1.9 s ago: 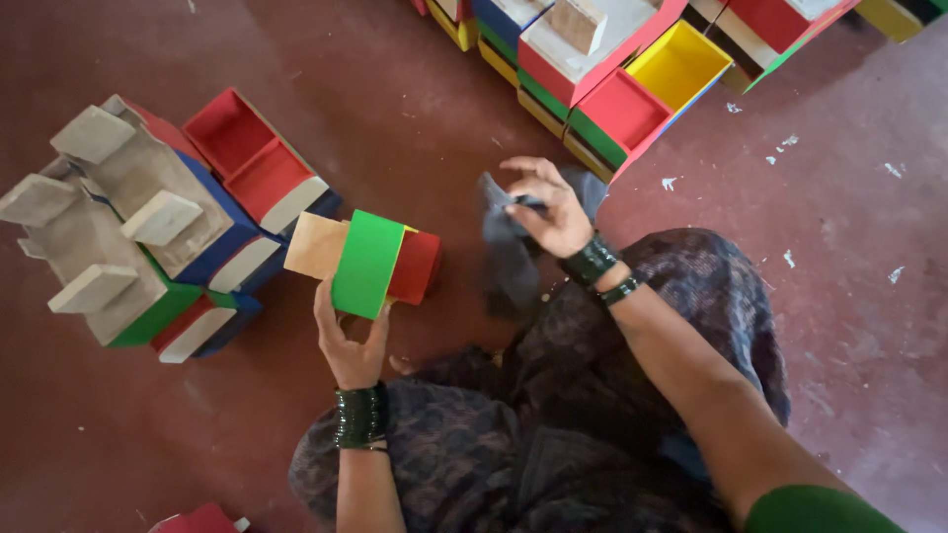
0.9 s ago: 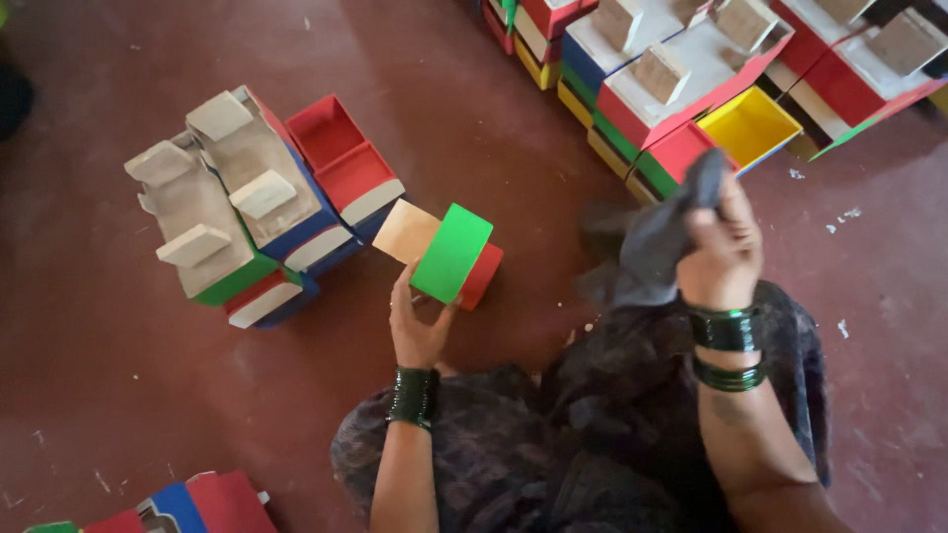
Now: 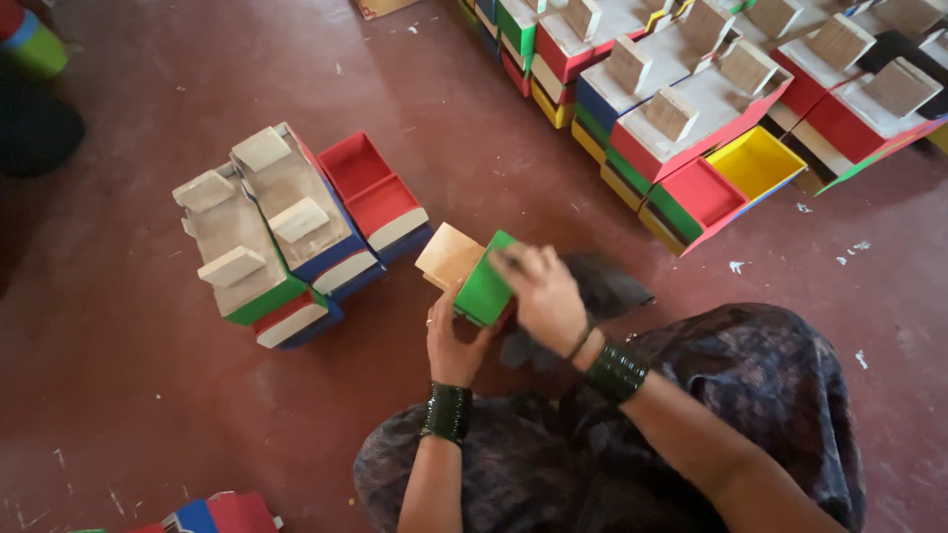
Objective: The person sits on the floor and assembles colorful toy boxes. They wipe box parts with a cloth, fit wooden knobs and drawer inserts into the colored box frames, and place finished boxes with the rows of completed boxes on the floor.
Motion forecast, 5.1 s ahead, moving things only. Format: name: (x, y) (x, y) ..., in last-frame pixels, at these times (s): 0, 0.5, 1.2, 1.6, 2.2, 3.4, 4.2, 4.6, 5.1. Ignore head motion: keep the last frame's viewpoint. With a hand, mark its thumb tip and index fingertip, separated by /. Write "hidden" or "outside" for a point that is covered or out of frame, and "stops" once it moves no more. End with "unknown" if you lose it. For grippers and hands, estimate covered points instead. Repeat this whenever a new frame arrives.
green, yellow and red wooden toy truck box: (474, 275) (454, 279) (439, 287) (450, 290) (445, 295) (454, 292) (461, 291) (461, 285) (449, 297)
dark gray wiping cloth: (555, 318) (571, 306) (537, 319) (542, 331) (546, 325) (548, 322) (548, 338) (550, 326) (562, 315)
left hand: (495, 321)/(460, 281) (466, 313)/(425, 288) (432, 315)/(396, 290) (439, 328)/(405, 298) (436, 322)/(401, 293) (448, 317)/(411, 289) (455, 318)/(417, 288) (461, 315)/(420, 287) (407, 314)/(382, 300)
right hand: (519, 287)/(490, 252) (632, 249)/(634, 220) (495, 317)/(487, 294) (460, 345)/(432, 318) (503, 313)/(471, 285) (499, 295)/(481, 279) (502, 303)/(483, 287) (490, 352)/(485, 345) (570, 300)/(570, 273)

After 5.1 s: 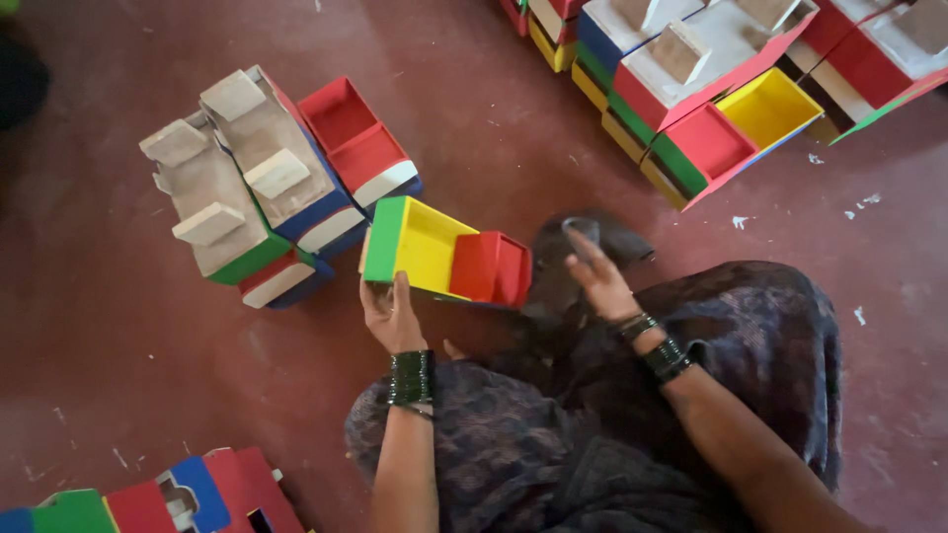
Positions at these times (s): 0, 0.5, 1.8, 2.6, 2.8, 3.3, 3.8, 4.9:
green, yellow and red wooden toy truck box: (444, 256) (448, 253) (482, 247) (481, 245) (491, 247) (490, 243) (495, 255) (472, 261)
dark gray wiping cloth: (560, 274) (547, 267) (551, 300) (551, 300) (556, 302) (549, 309) (577, 334) (595, 287)
left hand: (401, 274)/(375, 260) (415, 269)/(392, 248) (456, 279)/(431, 246) (472, 277)/(441, 241) (483, 282)/(449, 245) (474, 276)/(444, 240) (470, 276)/(440, 242) (426, 272)/(397, 251)
right hand: (569, 259)/(569, 230) (541, 234)/(524, 216) (494, 306)/(493, 290) (503, 282)/(516, 256) (513, 281)/(529, 271) (506, 304)/(501, 299) (582, 329)/(557, 322) (646, 235)/(644, 230)

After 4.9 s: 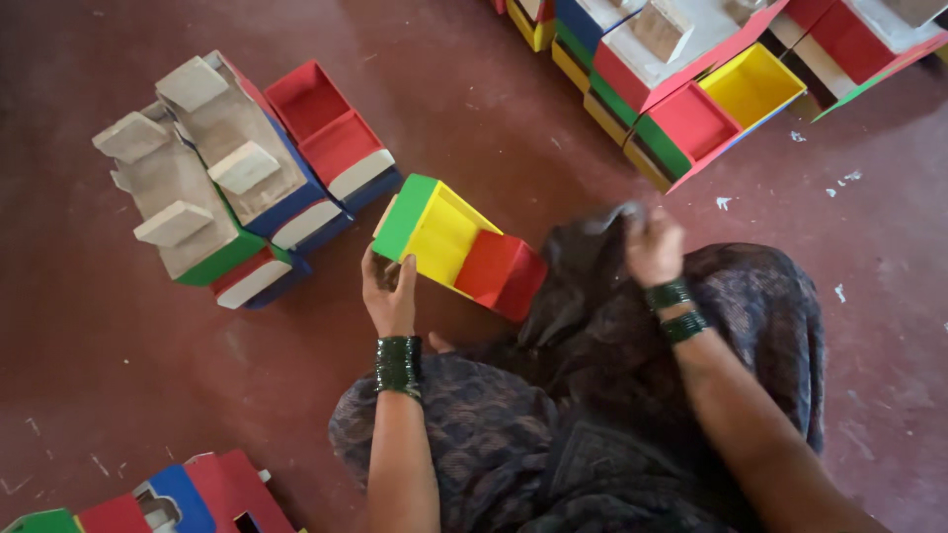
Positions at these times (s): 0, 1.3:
right hand: (630, 216)/(628, 211) (542, 282)/(536, 267)

